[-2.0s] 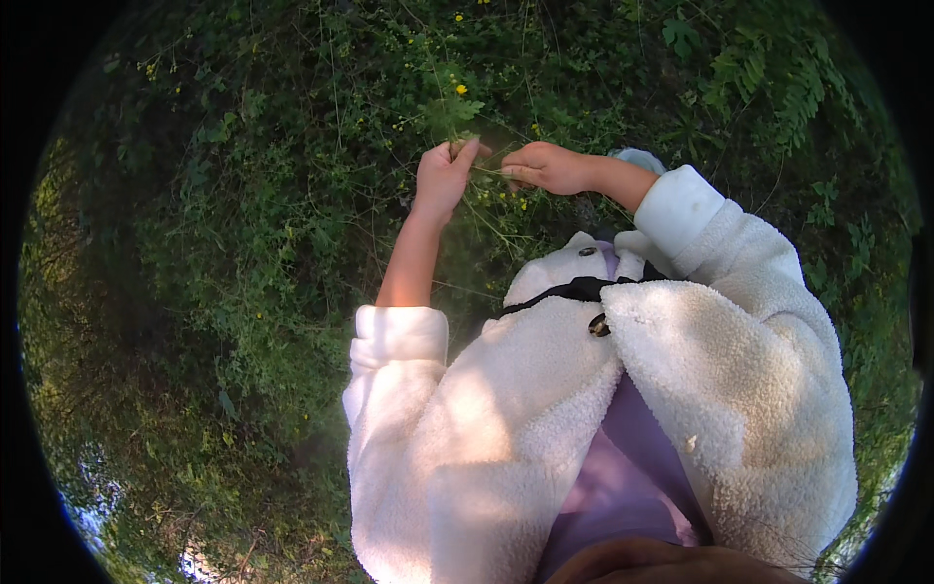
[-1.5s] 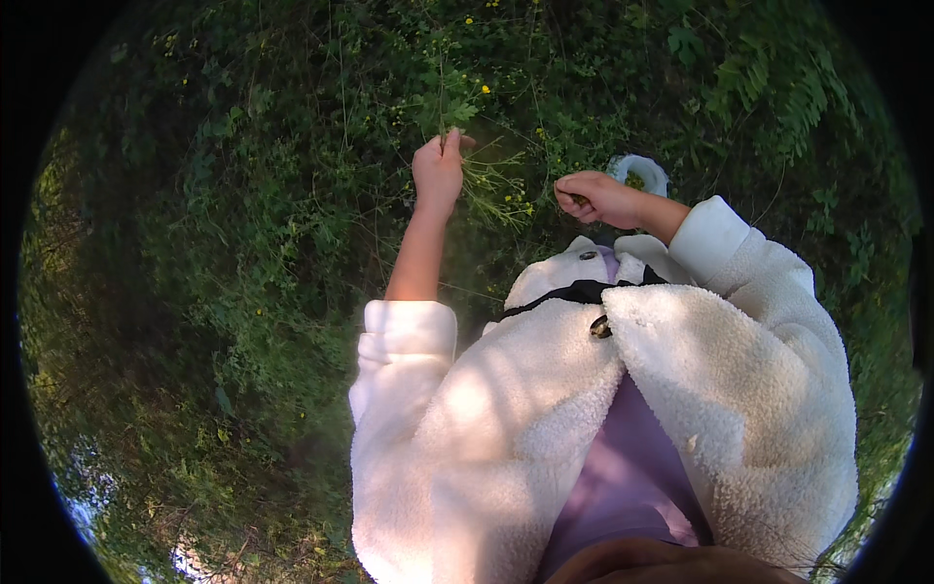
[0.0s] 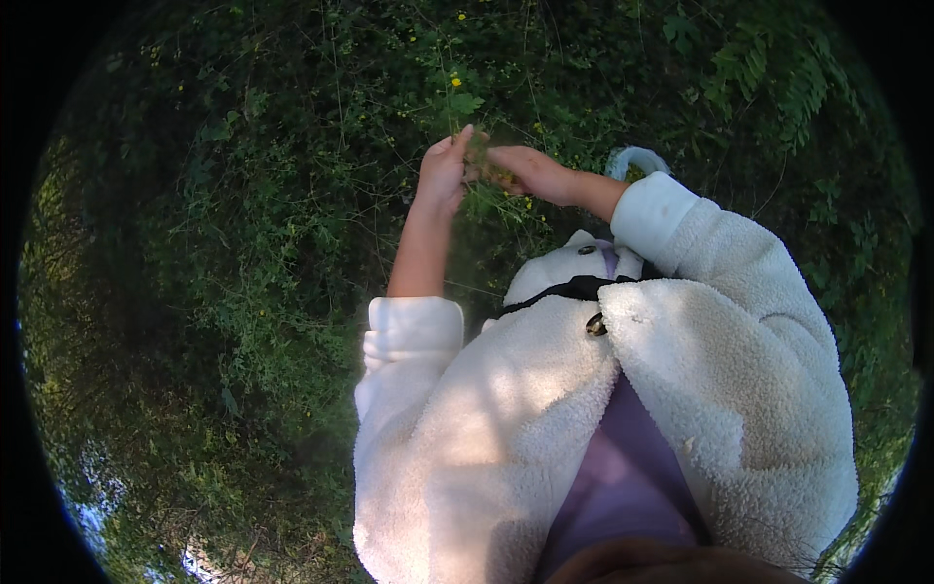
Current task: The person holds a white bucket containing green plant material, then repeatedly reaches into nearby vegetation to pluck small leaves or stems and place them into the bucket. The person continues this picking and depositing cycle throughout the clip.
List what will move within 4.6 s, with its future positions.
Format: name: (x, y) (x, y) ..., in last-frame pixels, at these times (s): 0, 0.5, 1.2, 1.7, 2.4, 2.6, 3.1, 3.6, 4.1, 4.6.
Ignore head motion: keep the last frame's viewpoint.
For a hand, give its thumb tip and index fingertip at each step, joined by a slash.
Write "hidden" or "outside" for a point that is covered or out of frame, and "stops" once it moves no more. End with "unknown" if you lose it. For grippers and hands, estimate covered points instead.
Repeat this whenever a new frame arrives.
leafy stem with yellow flowers: (466, 139) (435, 156) (405, 178) (443, 141) (448, 139) (441, 145) (457, 131) (454, 117) (458, 110) (452, 105)
small bunch of yellow flower buds: (501, 177) (567, 164) (642, 154) (655, 167) hidden hidden hidden hidden hidden hidden
left hand: (468, 127)/(484, 136) (432, 132)/(450, 138) (394, 163)/(409, 166) (434, 139)/(444, 149) (458, 153)/(451, 165) (449, 160)/(442, 169) (443, 113)/(459, 112) (452, 118)/(458, 122) (462, 111)/(468, 126) (455, 102)/(452, 115)
right hand: (492, 152)/(490, 176) (527, 175)/(549, 196) (652, 140)/(634, 139) (687, 173)/(678, 181) (541, 76)/(532, 83) (469, 131)/(481, 104) (476, 141)/(486, 153) (521, 129)/(520, 137) (463, 111)/(473, 122) (475, 133)/(480, 136)

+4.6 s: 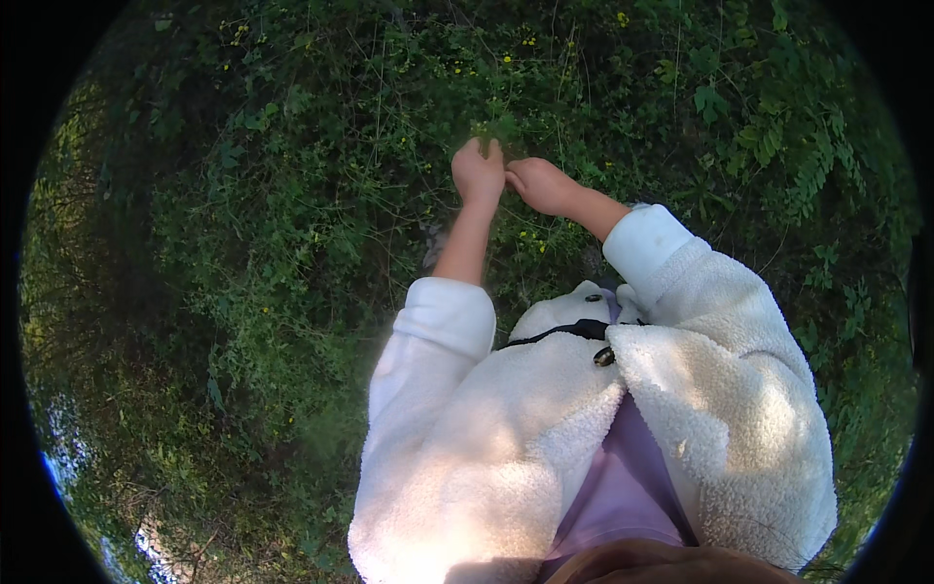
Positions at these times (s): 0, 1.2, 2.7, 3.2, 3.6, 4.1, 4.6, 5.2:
leafy stem with yellow flowers: (490, 143) (456, 221) (448, 231) hidden hidden hidden hidden hidden
long leafy green stem: hidden hidden (449, 168) (502, 158) (494, 168) (486, 160) (479, 167) (464, 186)
left hand: (494, 141)/(488, 153) (466, 243)/(467, 233) (456, 236)/(464, 248) (462, 179)/(441, 156) (519, 145)/(529, 146) (507, 157)/(510, 157) (500, 162)/(506, 162) (476, 181)/(474, 179)
right hand: (508, 174)/(511, 177) (548, 204)/(562, 219) (462, 177)/(464, 166) (513, 151)/(517, 170) (533, 149)/(540, 170) (536, 150)/(540, 171) (505, 177)/(506, 197) (520, 147)/(514, 158)

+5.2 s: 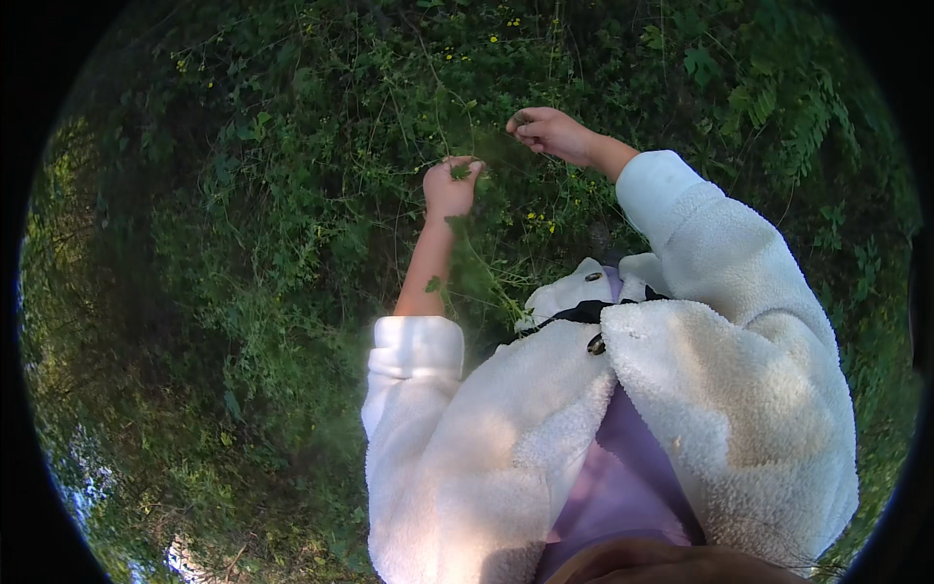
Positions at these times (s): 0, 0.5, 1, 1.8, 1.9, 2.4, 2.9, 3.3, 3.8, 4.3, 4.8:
long leafy green stem: (463, 169) (460, 162) (455, 156) (403, 196) (404, 195) hidden hidden hidden hidden hidden hidden
left hand: (473, 163)/(472, 161) (477, 174)/(471, 165) (467, 169)/(460, 172) (407, 218)/(404, 211) (409, 218)/(407, 210) (406, 207)/(406, 191) (427, 79)/(432, 84) (451, 72)/(465, 78) (429, 70)/(441, 78) (424, 89)/(439, 97) (440, 98)/(440, 101)
right hand: (515, 124)/(509, 136) (486, 125)/(495, 133) (459, 156)/(482, 176) (474, 38)/(458, 49) (437, 19)/(441, 26) (429, 100)/(436, 113) (440, 99)/(446, 113) (461, 110)/(458, 124) (474, 110)/(483, 130) (479, 121)/(490, 116) (491, 100)/(483, 113)

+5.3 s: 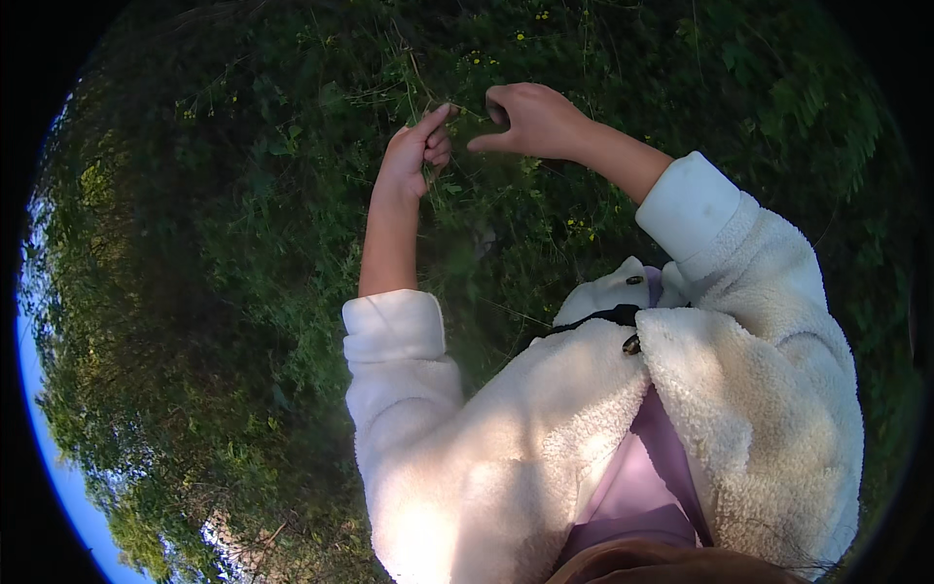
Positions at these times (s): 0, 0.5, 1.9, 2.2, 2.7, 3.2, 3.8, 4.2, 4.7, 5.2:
left hand: (442, 107)/(453, 113) (382, 159)/(384, 162) (420, 122)/(438, 125) (426, 99)/(449, 97) (448, 95)/(457, 95) (469, 111)/(469, 110) (470, 121)/(471, 119) (465, 120)/(470, 117) (453, 115)/(453, 114) (464, 112)/(465, 112)
right hand: (479, 140)/(506, 121) (499, 144)/(494, 157) (440, 118)/(451, 129) (454, 125)/(466, 138) (496, 95)/(504, 111) (492, 133)/(503, 145) (499, 129)/(495, 141) (466, 122)/(471, 136) (482, 130)/(489, 145) (468, 136)/(465, 149)

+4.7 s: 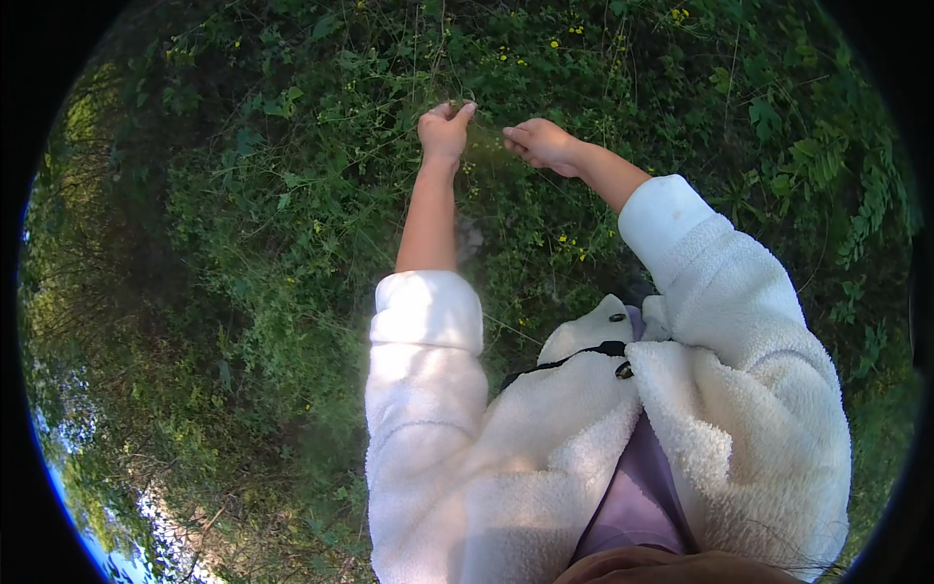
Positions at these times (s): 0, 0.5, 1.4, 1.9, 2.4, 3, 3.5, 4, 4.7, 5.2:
small bunch of yellow flower buds: hidden hidden (515, 166) (554, 182) (525, 194) (548, 203) (569, 211) (555, 244) (544, 248) (500, 218)
left hand: (475, 106)/(474, 106) (487, 106)/(486, 106) (485, 110)/(478, 116) (475, 114)/(471, 117) (479, 114)/(473, 125) (490, 109)/(483, 118) (525, 147)/(500, 133) (483, 205)/(486, 194) (425, 127)/(437, 127) (436, 162)/(439, 160)
right hand: (502, 129)/(505, 146) (487, 132)/(480, 145) (503, 140)/(507, 164) (542, 160)/(544, 177) (513, 173)/(519, 191) (499, 153)/(498, 168) (559, 193)/(561, 211) (541, 224)/(548, 242) (531, 234)/(532, 248) (483, 203)/(483, 219)

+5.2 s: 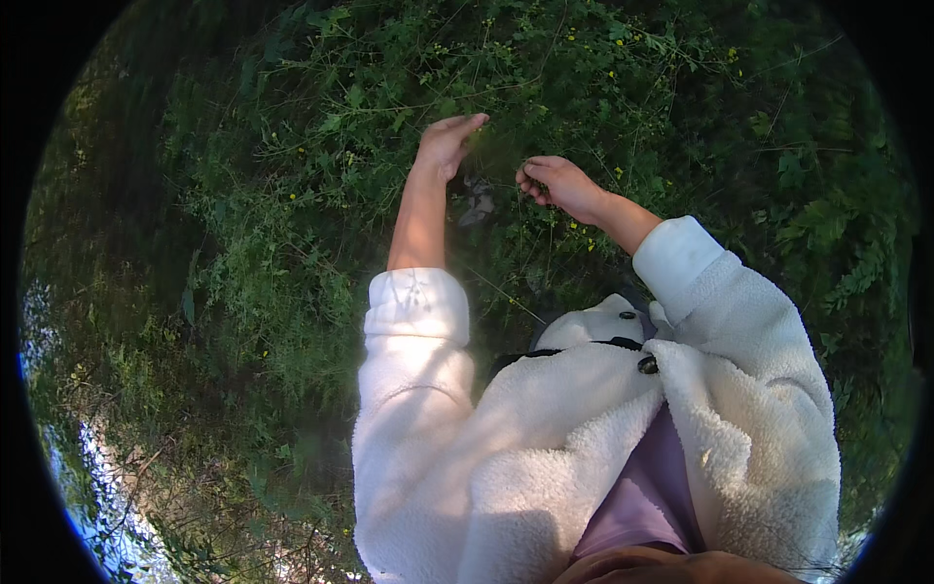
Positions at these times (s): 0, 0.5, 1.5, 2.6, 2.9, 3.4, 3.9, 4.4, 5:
small bunch of yellow flower buds: (536, 185) (558, 188) (607, 196) hidden hidden (615, 185) hidden hidden (681, 197)
left hand: (480, 114)/(481, 114) (488, 141)/(487, 141) (530, 52)/(535, 48) (548, 102)/(557, 99) (528, 99)/(538, 96) (568, 21)/(556, 19) (551, 6)/outside outside/(543, 2) outside
right hand: (522, 166)/(518, 182) (496, 153)/(506, 175) (603, 175)/(595, 192) (568, 107)/(566, 128) (572, 123)/(578, 143) (611, 171)/(605, 176) (642, 97)/(625, 95) (603, 58)/(587, 59) (683, 185)/(669, 186)

